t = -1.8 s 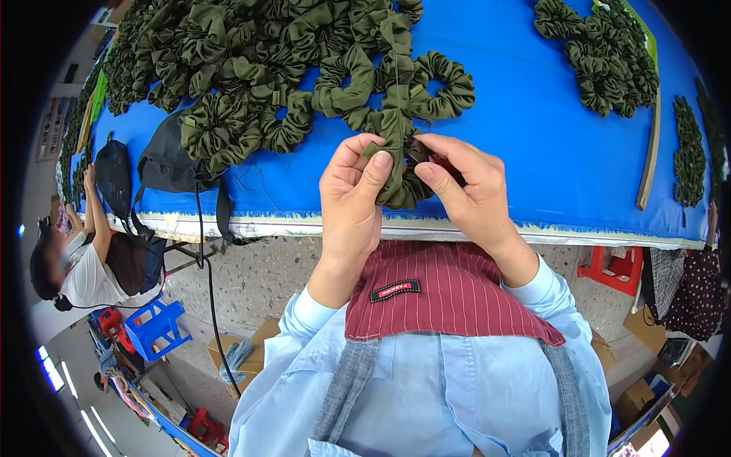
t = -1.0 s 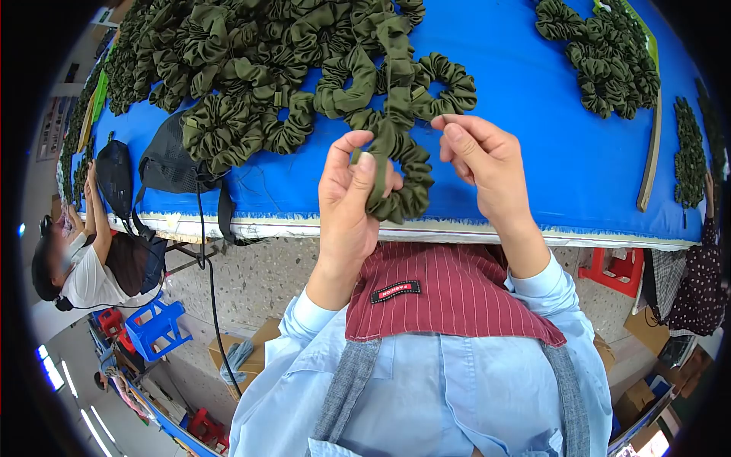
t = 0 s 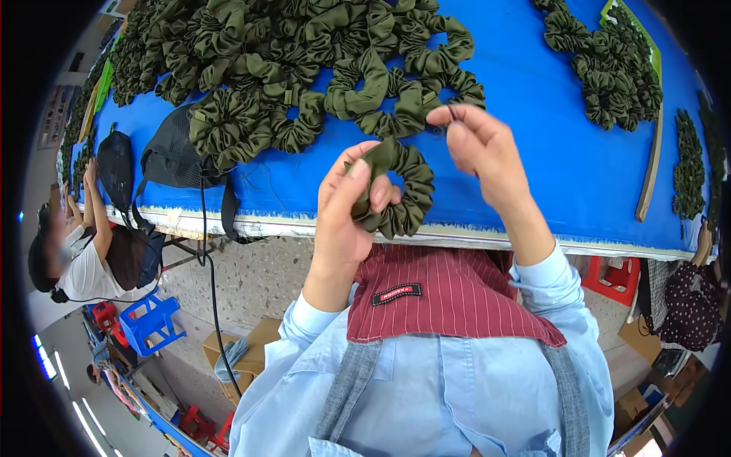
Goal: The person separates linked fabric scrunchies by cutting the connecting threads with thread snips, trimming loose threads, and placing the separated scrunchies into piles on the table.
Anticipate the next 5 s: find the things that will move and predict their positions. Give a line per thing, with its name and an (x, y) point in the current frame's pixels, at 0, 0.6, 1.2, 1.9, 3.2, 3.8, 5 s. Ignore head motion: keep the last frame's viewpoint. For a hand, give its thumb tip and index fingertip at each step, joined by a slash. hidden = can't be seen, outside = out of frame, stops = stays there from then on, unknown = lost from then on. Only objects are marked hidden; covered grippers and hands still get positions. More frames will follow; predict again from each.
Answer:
red-handled thread snips: (452, 115) (479, 174) (517, 187) (548, 199) (636, 208) (659, 108) (683, 237)
olive green scrunchie: (396, 189) (413, 176) (435, 236) (350, 243) (629, 168) hidden hidden
chain of linked green scrunchies: (400, 80) (400, 80) (400, 80) (400, 80) (400, 80) (400, 80) (500, 83)
left hand: (365, 180)/(377, 146) (369, 171)/(401, 153) (389, 216)/(393, 180) (326, 192)/(348, 181) (299, 245)/(270, 226) (354, 212)/(354, 196) outside
right hand: (436, 144)/(427, 130) (446, 178)/(445, 153) (480, 230)/(477, 214) (514, 204)/(515, 199) (642, 178)/(637, 169) (650, 79)/(645, 74) (663, 230)/(667, 207)

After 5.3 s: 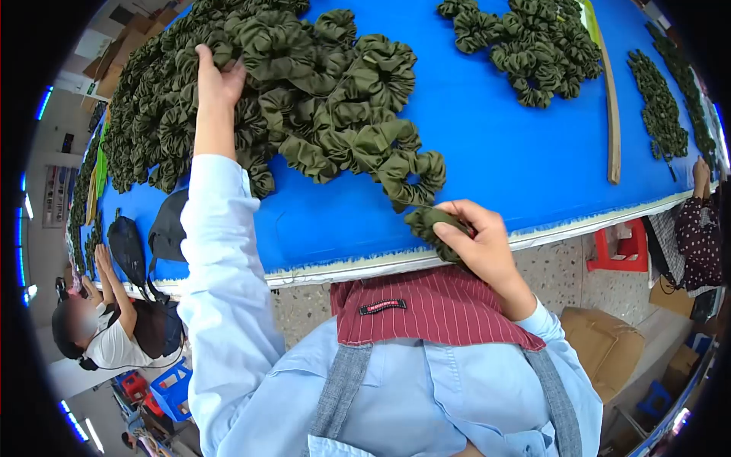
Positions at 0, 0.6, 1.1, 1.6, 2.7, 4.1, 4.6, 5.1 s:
red-handled thread snips: (570, 193) (437, 223) (424, 212) (394, 214) (353, 247) (366, 249) (364, 257) (374, 252)
olive green scrunchie: (440, 231) (410, 237) (372, 244) (350, 225) (339, 230) (333, 271) stops
chain of linked green scrunchies: (331, 103) (349, 122) stops
left hand: (196, 49)/(218, 49) (340, 194)/(332, 181) (362, 253)/(352, 230) (344, 241)/(345, 233) (331, 250)/(335, 249) (337, 254)/(339, 248) (348, 261)/(345, 255) (348, 264)/(343, 257)
right hand: (440, 230)/(436, 217) (415, 228)/(410, 213) (400, 219)/(393, 211) (380, 231)/(376, 227) (374, 253)/(358, 233) (370, 259)/(364, 242) (372, 267)/(362, 251) (380, 260)/(371, 242)

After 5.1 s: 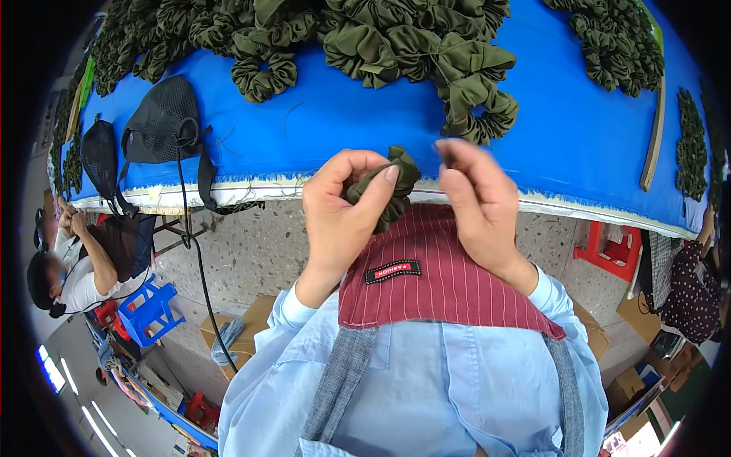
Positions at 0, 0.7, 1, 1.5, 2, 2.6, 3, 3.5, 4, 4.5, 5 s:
red-handled thread snips: (435, 172) (475, 166) (541, 170) (531, 132) (501, 160) (665, 102) (542, 128) (470, 136) (457, 134) (482, 114) (477, 109)
olive green scrunchie: (386, 186) (398, 184) (415, 200) (433, 152) (444, 189) (596, 147) (648, 136) stops
olive green scrunchie: (479, 111) (479, 111) (479, 111) (479, 111) (479, 111) (479, 111) (480, 109) (464, 115) (463, 114) (440, 107) (439, 110)
left hand: (389, 180)/(385, 170) (343, 161)/(375, 131) (280, 147)/(338, 116) (335, 123)/(371, 91) (443, 198)/(453, 141) (431, 150)/(421, 113) (445, 140)/(439, 129) (429, 135)/(431, 135) (433, 149)/(432, 144) (439, 156)/(439, 151) (372, 143)/(354, 113)
right hand: (435, 184)/(429, 158) (436, 188)/(446, 160) (504, 203)/(511, 168) (498, 152)/(494, 123) (465, 196)/(454, 169) (665, 73)/(658, 70) (513, 125)/(498, 112) (475, 155)/(478, 115) (475, 153)/(471, 119) (477, 142)/(481, 112) (467, 124)/(472, 100)

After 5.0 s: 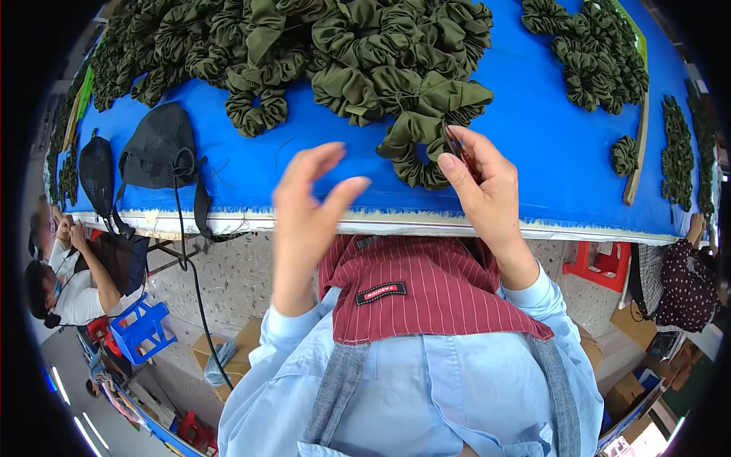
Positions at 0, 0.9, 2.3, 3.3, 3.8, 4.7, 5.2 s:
red-handled thread snips: (455, 146) (393, 171) (493, 180) (636, 188) (465, 156) (461, 177) (466, 167)
olive green scrunchie: (418, 151) (374, 213) (398, 195) (599, 115) (601, 147) stops
olive green scrunchie: (453, 101) (453, 101) (453, 101) (453, 101) (416, 158) (388, 97) (372, 177)
left hand: (357, 182)/(340, 154) (372, 204)/(366, 189) (299, 182)/(319, 165) (397, 126)/(395, 101) (379, 149)/(374, 136) (325, 77)/(341, 71) (340, 192)/(344, 188)
right hand: (444, 162)/(450, 138) (404, 183)/(399, 179) (459, 198)/(462, 160) (621, 155)/(622, 143) (450, 155)/(445, 135) (457, 182)/(459, 174) (453, 188)/(457, 157)

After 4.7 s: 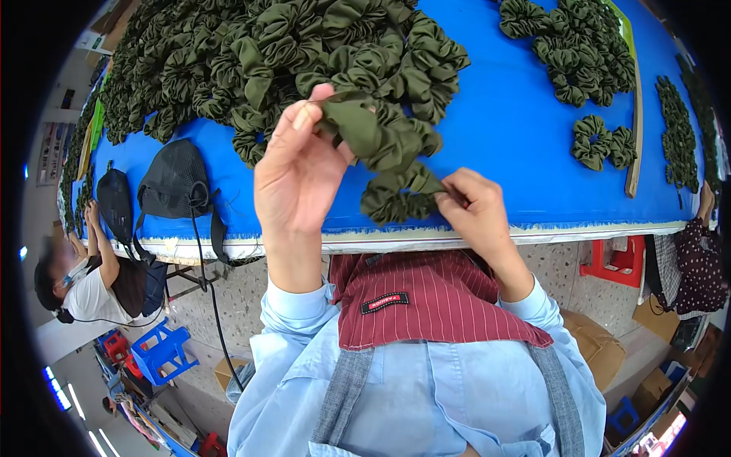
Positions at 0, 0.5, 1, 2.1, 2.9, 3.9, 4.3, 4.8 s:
red-handled thread snips: (450, 192) (448, 182) (372, 199) (383, 176) (378, 176) (444, 199) (475, 201) (491, 220)
olive green scrunchie: (365, 128) (363, 200) (357, 193) (342, 214) (342, 220) (369, 219) (355, 225) (399, 240)
left hand: (305, 121)/(317, 114) (333, 216)/(336, 212) (344, 221)/(344, 220) (354, 227)/(334, 197) (342, 227)/(334, 197) (342, 209)/(348, 171) (252, 201)/(280, 174) (372, 250)/(372, 204)
right hand: (447, 197)/(448, 189) (437, 203)/(439, 174) (393, 214)/(375, 184) (389, 191)/(383, 176) (386, 185)/(379, 183) (385, 220)/(390, 194) (439, 230)/(444, 213) (437, 252)/(432, 228)

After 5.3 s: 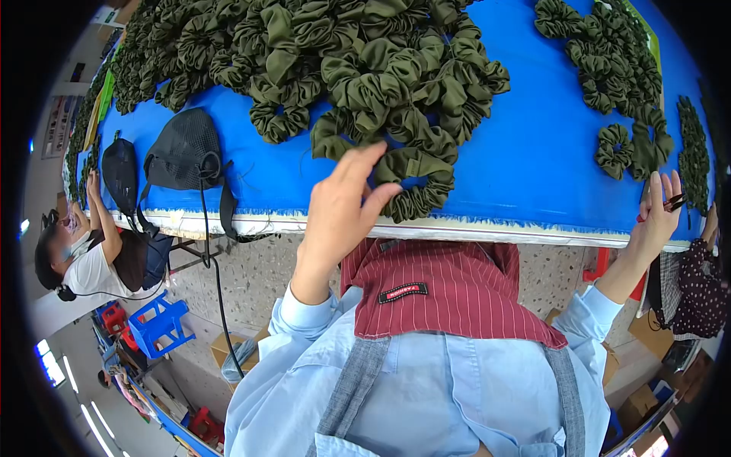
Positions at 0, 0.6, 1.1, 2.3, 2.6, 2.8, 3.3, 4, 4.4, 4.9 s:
red-handled thread snips: (672, 203) hidden hidden (410, 216) (425, 118) (457, 107) (541, 84) hidden hidden hidden
olive green scrunchie: (649, 139) (644, 124) stops
chain of linked green scrunchies: (405, 97) (365, 123) (382, 120) (381, 115) (328, 102) (381, 76) (391, 105) (348, 99) (391, 55) outside
left hand: (380, 184)/(383, 161) (286, 253)/(280, 255) (334, 155)/(323, 133) (71, 194)/(69, 142) unknown
right hand: (654, 176)/(667, 168) (420, 143)/(411, 121) (480, 140)/(481, 132) (411, 203)/(403, 169) (446, 114)/(429, 91) (506, 76)/(488, 47) (534, 88)/(526, 63) (531, 49)/(549, 32) (456, 39)/(466, 6) outside

